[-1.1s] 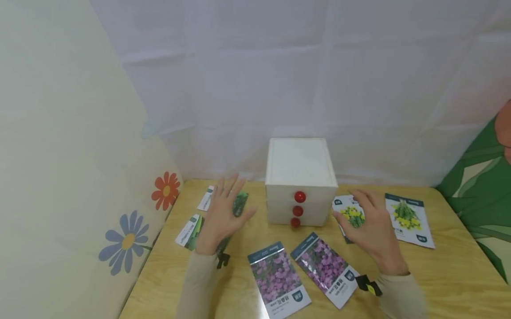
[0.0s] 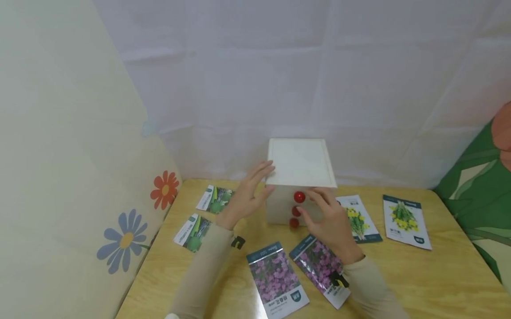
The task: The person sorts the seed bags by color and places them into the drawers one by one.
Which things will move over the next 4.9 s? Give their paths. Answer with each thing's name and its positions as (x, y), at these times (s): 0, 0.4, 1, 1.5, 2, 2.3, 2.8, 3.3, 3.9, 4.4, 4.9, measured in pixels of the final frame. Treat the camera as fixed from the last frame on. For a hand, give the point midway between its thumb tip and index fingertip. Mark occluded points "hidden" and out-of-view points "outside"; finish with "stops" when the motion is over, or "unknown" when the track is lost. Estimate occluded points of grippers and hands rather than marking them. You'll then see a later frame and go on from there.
right hand: (304, 202) (299, 203) (298, 199) (298, 200) (298, 201) (298, 202) (297, 203) (297, 205) (297, 209) stops

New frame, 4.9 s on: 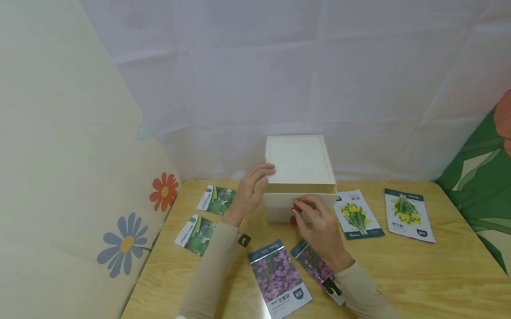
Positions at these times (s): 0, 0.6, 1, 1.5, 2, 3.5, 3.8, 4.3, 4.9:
right hand: (298, 209) (297, 210) (297, 211) (298, 214) (298, 215) (298, 223) (297, 225) (295, 227) (297, 231)

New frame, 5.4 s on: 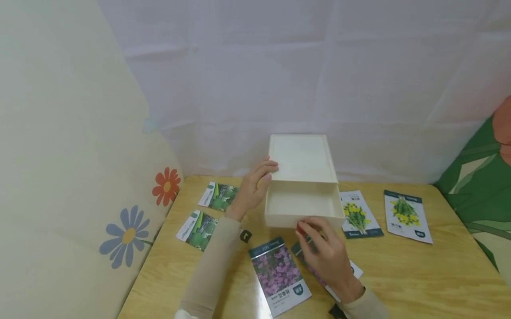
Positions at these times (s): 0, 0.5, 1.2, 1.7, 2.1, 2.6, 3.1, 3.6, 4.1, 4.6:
left hand: (277, 172) (276, 172) (277, 173) (276, 172) (276, 172) (269, 178) (263, 200) (265, 231) (265, 244) (265, 248)
right hand: (301, 232) (302, 240) (302, 247) (302, 249) (304, 252) (305, 261) (301, 266) (297, 276) (298, 286) (298, 291)

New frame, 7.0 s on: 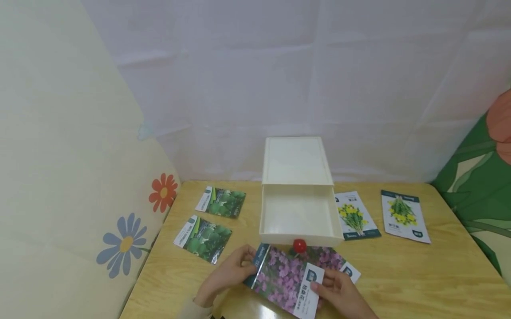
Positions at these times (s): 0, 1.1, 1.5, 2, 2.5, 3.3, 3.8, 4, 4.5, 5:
purple flower seed packet: (286, 281) (298, 286) (300, 286) (303, 287) (303, 283) (301, 260) (302, 248) (303, 241) (304, 226) (304, 216)
left hand: (260, 266) (265, 277) (265, 277) (265, 277) (263, 274) (261, 256) (264, 242) (267, 234) (267, 227) (268, 223)
right hand: (315, 282) (332, 281) (335, 279) (338, 277) (339, 271) (346, 271) (347, 259) (347, 253) (348, 238) (346, 226)

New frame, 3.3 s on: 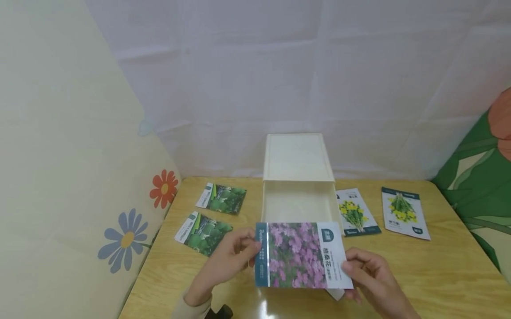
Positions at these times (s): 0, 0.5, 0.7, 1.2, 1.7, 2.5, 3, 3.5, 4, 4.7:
purple flower seed packet: (302, 255) (303, 244) (304, 237) (306, 223) (305, 212) (303, 205) (301, 201) (300, 200) (300, 196) (300, 193)
left hand: (262, 252) (265, 238) (268, 230) (268, 223) (269, 219) (269, 214) (268, 210) (268, 208) (268, 207) (270, 200)
right hand: (346, 267) (347, 254) (347, 249) (349, 234) (346, 222) (343, 218) (343, 212) (342, 211) (341, 208) (339, 203)

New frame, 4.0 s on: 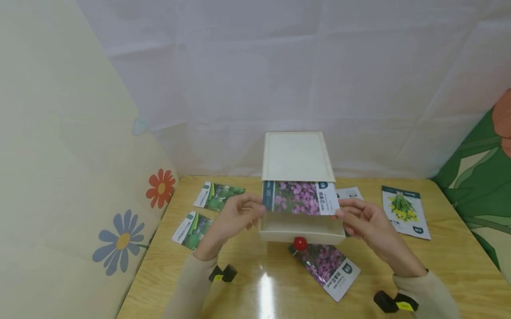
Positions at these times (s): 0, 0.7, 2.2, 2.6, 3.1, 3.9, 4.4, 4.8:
left hand: (266, 208) (268, 201) (267, 197) (266, 197) (262, 199) (261, 214) (266, 225) (270, 229)
right hand: (341, 210) (339, 205) (336, 195) (337, 195) (348, 201) (345, 232) (342, 256) (346, 260)

